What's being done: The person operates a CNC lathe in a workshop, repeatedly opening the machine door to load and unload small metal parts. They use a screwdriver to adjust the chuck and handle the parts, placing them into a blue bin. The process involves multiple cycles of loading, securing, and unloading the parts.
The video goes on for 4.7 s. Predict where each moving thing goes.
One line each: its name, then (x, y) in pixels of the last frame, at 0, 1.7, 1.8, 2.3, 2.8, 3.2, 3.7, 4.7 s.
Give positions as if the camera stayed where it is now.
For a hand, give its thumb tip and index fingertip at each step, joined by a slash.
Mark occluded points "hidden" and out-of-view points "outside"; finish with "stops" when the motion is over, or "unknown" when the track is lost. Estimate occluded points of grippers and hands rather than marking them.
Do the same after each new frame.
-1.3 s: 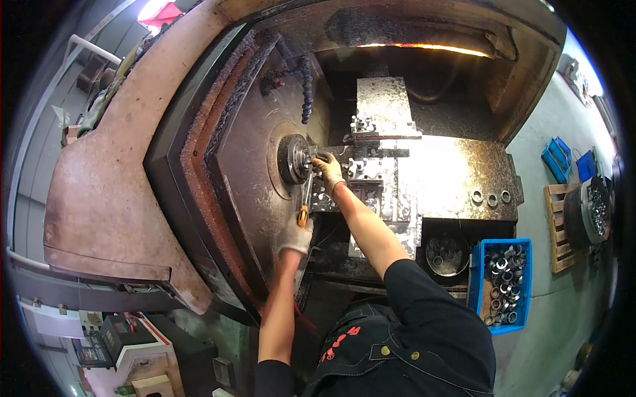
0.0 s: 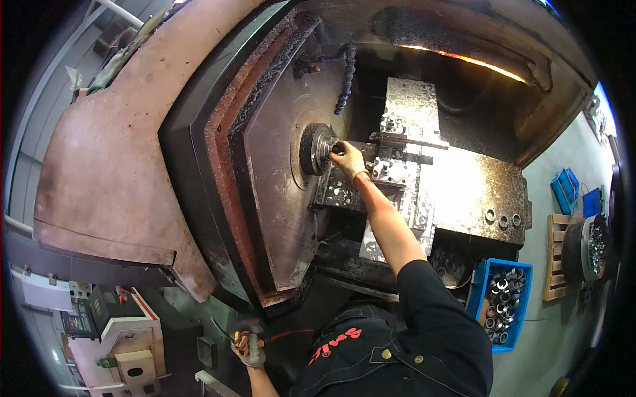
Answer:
orange-handled air blow gun: (241, 342) (176, 301) (175, 298) (184, 284) (200, 289) (197, 283) (205, 301) (397, 387)
dark sliding lathe door with amber grid window: (192, 179) (192, 179) (192, 179) (192, 179) (168, 259) (171, 275) (190, 353) hidden
left hand: (251, 337)/(247, 333) (178, 299)/(172, 285) (178, 299)/(171, 280) (190, 283)/(180, 265) (201, 287)/(190, 273) (203, 285)/(188, 264) (213, 300)/(208, 287) (390, 390)/(399, 388)
right hand: (332, 153)/(337, 144) (334, 152)/(337, 144) (335, 152)/(338, 144) (343, 178)/(345, 170) (274, 317)/(274, 299) (269, 315)/(273, 296) (275, 324)/(281, 301) outside

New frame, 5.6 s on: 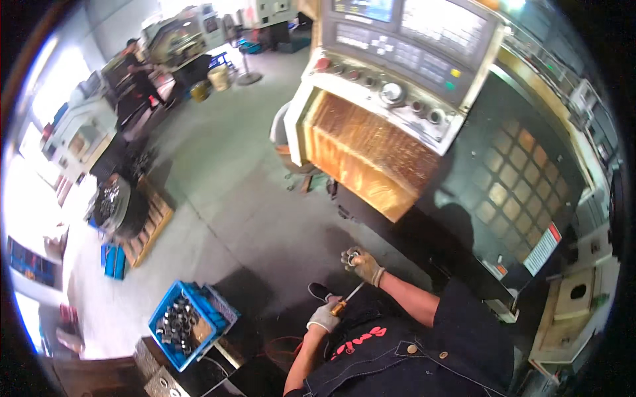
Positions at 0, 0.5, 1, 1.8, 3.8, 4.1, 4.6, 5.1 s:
orange-handled air blow gun: (339, 308) (367, 320) (394, 320) (423, 303) (310, 280) (307, 287) (313, 276) (338, 278)
gray sliding lathe door with grid window: (517, 184) (517, 184) (517, 184) (517, 184) (482, 175) (471, 168) (457, 137) (461, 129)
small metal ring: (353, 259) (388, 284) (418, 298) hidden hidden hidden hidden hidden
left hand: (336, 314)/(339, 304) (361, 326)/(365, 315) (390, 327)/(390, 314) (417, 303)/(416, 300) (315, 288)/(315, 283) (311, 296)/(312, 290) (319, 278)/(318, 278) (340, 286)/(344, 279)
right hand: (351, 263)/(349, 253) (386, 291)/(381, 282) (414, 293)/(411, 294) (424, 302)/(423, 300) (507, 277)/(503, 272) (490, 254)/(480, 248) (458, 223)/(443, 219) (436, 215)/(428, 212)

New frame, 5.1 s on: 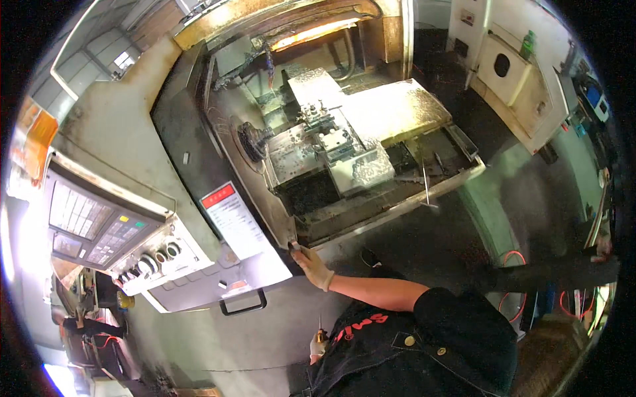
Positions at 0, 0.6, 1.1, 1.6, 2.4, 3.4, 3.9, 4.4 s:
orange-handled air blow gun: (320, 335) (309, 221) (282, 156) (282, 136) (287, 148) (281, 209) (275, 179) (279, 176)
gray sliding lathe door with grid window: (204, 194) (182, 166) stops
small metal ring: hidden (350, 205) (374, 191) (391, 198) (387, 205) hidden hidden (275, 137)
small metal ring: (270, 134) (270, 134) (270, 134) (270, 134) (270, 134) (264, 149) (277, 147) hidden
left hand: (328, 337)/(324, 330) (320, 229)/(308, 220) (289, 159)/(284, 163) (291, 139)/(290, 143) (291, 150)/(290, 153) (287, 208)/(281, 209) (278, 181)/(272, 183) (281, 180)/(275, 181)
right hand: (292, 255)/(290, 251) (349, 212)/(346, 216) (373, 196)/(370, 203) (391, 200)/(391, 212) (392, 204)/(385, 210) (258, 145)/(262, 143) (274, 148)/(274, 152) (275, 137)/(275, 136)

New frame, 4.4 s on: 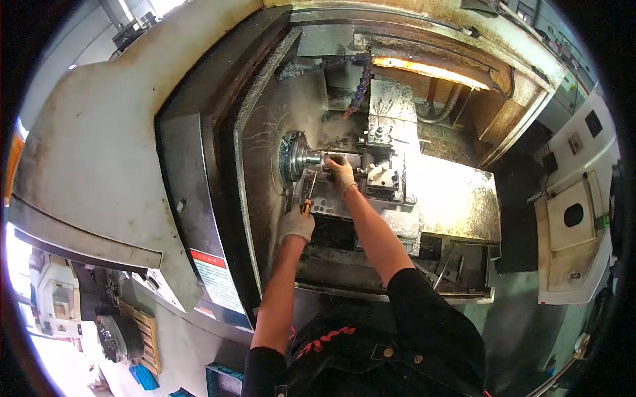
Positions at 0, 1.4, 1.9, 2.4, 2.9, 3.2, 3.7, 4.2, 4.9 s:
orange-handled air blow gun: (307, 207) (274, 343) (168, 327) (161, 320) (159, 314) (179, 310) (180, 294) (173, 287) (310, 389)
gray sliding lathe door with grid window: (189, 194) (189, 194) (189, 194) (189, 194) (189, 194) (189, 194) (213, 251) (207, 233) (294, 248)
small metal ring: (327, 159) (320, 160) (322, 156) (321, 158) (314, 159) (316, 162) (316, 162) (316, 162) hidden
left hand: (307, 215)/(301, 210) (284, 337)/(277, 327) (167, 325)/(160, 307) (165, 318)/(157, 292) (163, 314)/(159, 300) (181, 312)/(172, 296) (184, 301)/(177, 285) (172, 297)/(170, 276) (315, 386)/(310, 385)
right hand: (327, 158)/(328, 155) (312, 166)/(318, 150) (319, 156)/(323, 147) (316, 161)/(320, 153) (304, 170)/(314, 155) (290, 242)/(289, 226) (255, 326)/(260, 301) (254, 326)/(257, 301) (359, 351)/(357, 326)

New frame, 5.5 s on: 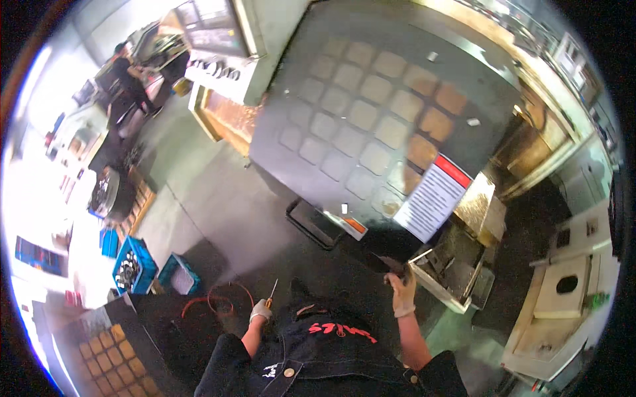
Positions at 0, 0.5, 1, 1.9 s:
orange-handled air blow gun: (268, 302) (254, 297) (221, 291) (231, 325)
small metal ring: hidden (307, 266) (219, 231) (157, 277)
left hand: (268, 309)/(266, 305) (255, 305)/(252, 300) (224, 296)/(221, 291) (230, 322)/(230, 328)
right hand: (389, 274)/(395, 263) (306, 262)/(305, 261) (218, 221)/(215, 226) (154, 277)/(158, 279)

